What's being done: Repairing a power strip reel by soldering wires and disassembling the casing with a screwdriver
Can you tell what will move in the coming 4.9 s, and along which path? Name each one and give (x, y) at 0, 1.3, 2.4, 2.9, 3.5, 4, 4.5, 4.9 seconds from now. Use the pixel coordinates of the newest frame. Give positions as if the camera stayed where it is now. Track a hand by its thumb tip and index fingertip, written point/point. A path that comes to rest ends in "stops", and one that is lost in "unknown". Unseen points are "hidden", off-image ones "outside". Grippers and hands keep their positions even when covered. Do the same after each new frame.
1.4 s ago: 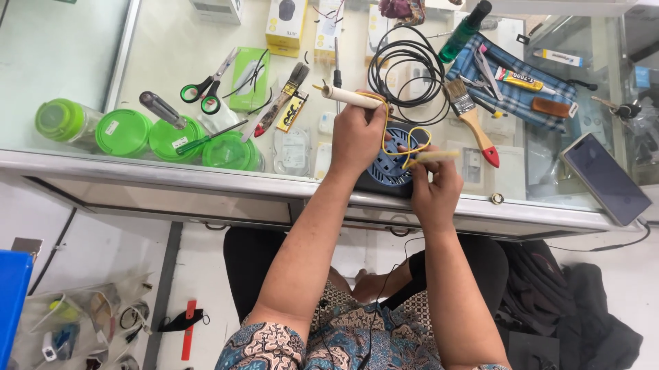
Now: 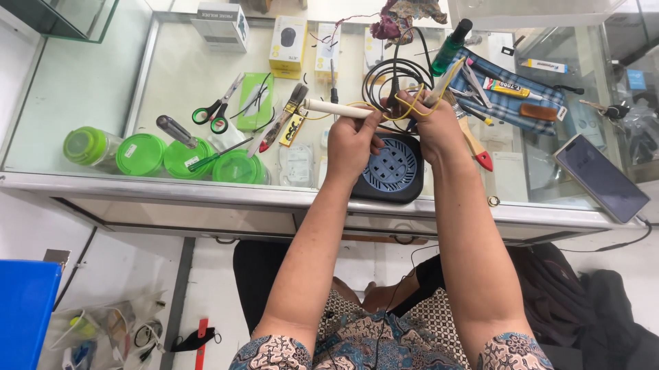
white tester probe with yellow wire: (338, 109) (339, 110) (341, 112) (346, 112) (350, 113) (345, 115) (340, 110) (326, 121)
tester probe with green LED and blue tip: (443, 84) (466, 138) (427, 150) (429, 160) (432, 159) (436, 156) (436, 152) (435, 149)
left hand: (377, 111)/(378, 113) (377, 112)/(378, 113) (376, 114)/(379, 114) (379, 116)/(380, 116) (381, 119)/(381, 118) (381, 119)/(384, 117) (378, 111)/(380, 111) (355, 117)/(358, 106)
right hand: (387, 84)/(406, 105) (451, 138)/(447, 133) (413, 150)/(423, 141) (405, 157)/(415, 153) (407, 156)/(419, 153) (409, 155)/(420, 152) (411, 152)/(421, 148) (411, 151)/(422, 146)

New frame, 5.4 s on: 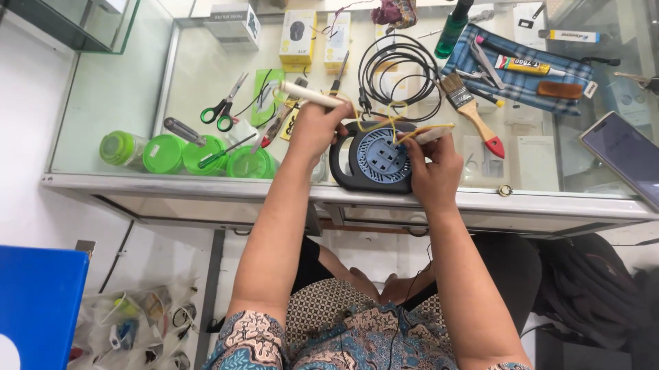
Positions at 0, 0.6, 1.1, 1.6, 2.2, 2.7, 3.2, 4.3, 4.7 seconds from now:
white tester probe with yellow wire: (312, 97) (333, 85) (335, 105) (352, 106) (350, 105) (330, 102) (342, 103) stops
tester probe with green LED and blue tip: (429, 136) (427, 137) (430, 138) (428, 142) (422, 145) (431, 74) (443, 61) (434, 70) (460, 103)
left hand: (350, 108)/(351, 111) (365, 100)/(363, 102) (370, 103)/(372, 98) (377, 108)/(377, 106) (377, 107)/(379, 105) (374, 104)/(379, 98) (381, 104)/(384, 105) (375, 102)/(377, 105) (374, 105)/(377, 104)
right hand: (407, 140)/(417, 135) (407, 141)/(418, 137) (408, 140)/(416, 132) (397, 147)/(406, 137) (402, 147)/(405, 135) (401, 96)/(413, 93) (404, 81)/(426, 83) (398, 86)/(412, 89) (432, 128)/(442, 119)

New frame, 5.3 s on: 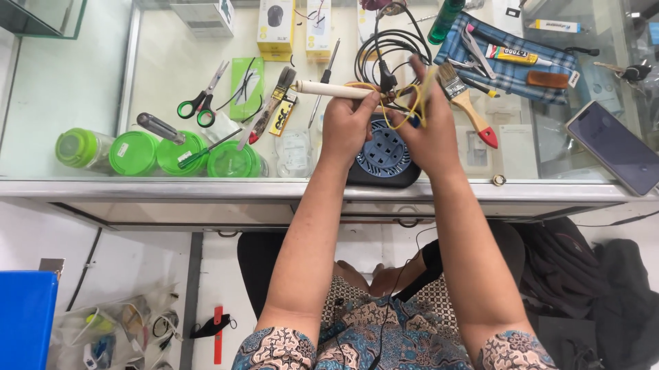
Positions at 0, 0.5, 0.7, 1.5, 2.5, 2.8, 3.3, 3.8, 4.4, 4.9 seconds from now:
tester probe with green LED and blue tip: (426, 92) (422, 99) (427, 99) (459, 104) (452, 118) (444, 128) (428, 138) stops
right hand: (389, 112)/(409, 69) (385, 103)/(409, 107) (389, 105)/(413, 108) (437, 121)/(446, 111) (420, 128)/(427, 117) (412, 136)/(420, 125) (399, 141)/(403, 130) (402, 140)/(407, 132) (394, 149)/(400, 143) (392, 148)/(396, 141)

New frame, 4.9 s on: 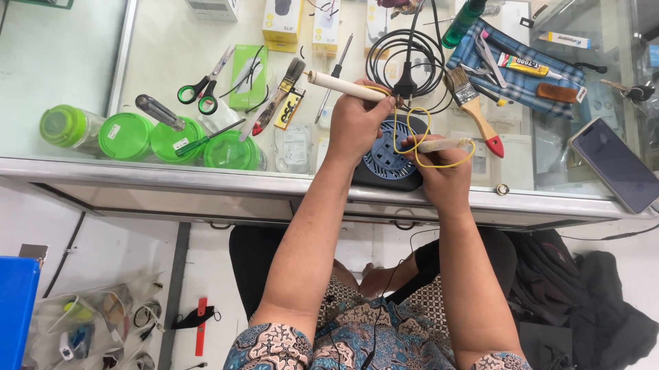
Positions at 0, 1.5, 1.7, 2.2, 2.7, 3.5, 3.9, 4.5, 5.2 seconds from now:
tester probe with green LED and blue tip: (440, 145) (444, 152) (437, 153) (432, 155) (432, 154) (397, 119) (390, 124) (415, 107) (419, 117)
right hand: (403, 150)/(407, 143) (404, 153)/(411, 147) (400, 159)/(407, 153) (396, 163)/(402, 156) (397, 161)/(403, 154) (379, 146)/(382, 134) (377, 148)/(379, 134) (395, 136)/(396, 119) (393, 135)/(397, 123)

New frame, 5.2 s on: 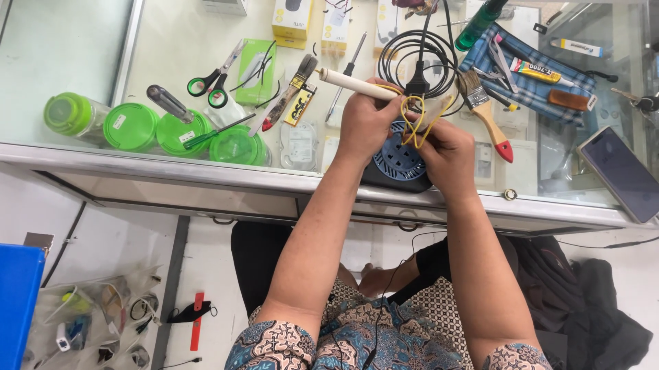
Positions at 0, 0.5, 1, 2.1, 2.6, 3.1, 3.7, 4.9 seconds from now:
tester probe with green LED and blue tip: (432, 119) (431, 125) (437, 131) (433, 134) (428, 103) (405, 108) (417, 130) (403, 96)
right hand: (404, 136)/(409, 124) (405, 138)/(410, 135) (405, 140)/(411, 135) (408, 145)/(409, 134) (403, 132)/(411, 132) (396, 132)/(397, 126) (402, 139)/(404, 139) (399, 129)/(394, 123)

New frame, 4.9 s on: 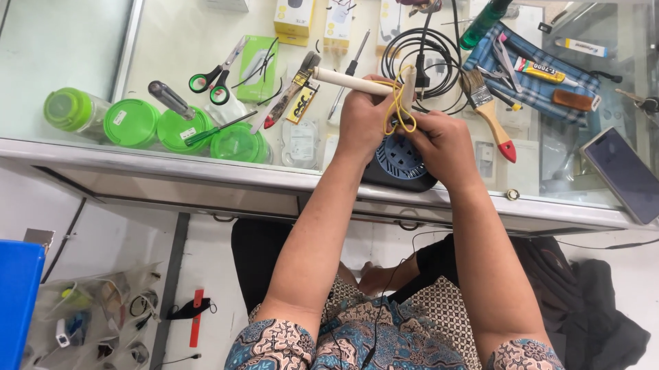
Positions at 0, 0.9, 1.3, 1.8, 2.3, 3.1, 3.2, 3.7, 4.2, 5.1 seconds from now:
tester probe with green LED and blue tip: (407, 95) (493, 119) (465, 126) (429, 94) (433, 87) (437, 97) (435, 95) (432, 99) (426, 103) (476, 138)
right hand: (402, 128)/(397, 122) (446, 133)/(443, 128) (428, 133)/(431, 126) (413, 118)/(418, 120) (413, 112)/(416, 115) (416, 119)/(421, 122) (415, 120)/(419, 120) (413, 125)/(422, 124) (411, 129)/(421, 129) (437, 144)/(441, 136)

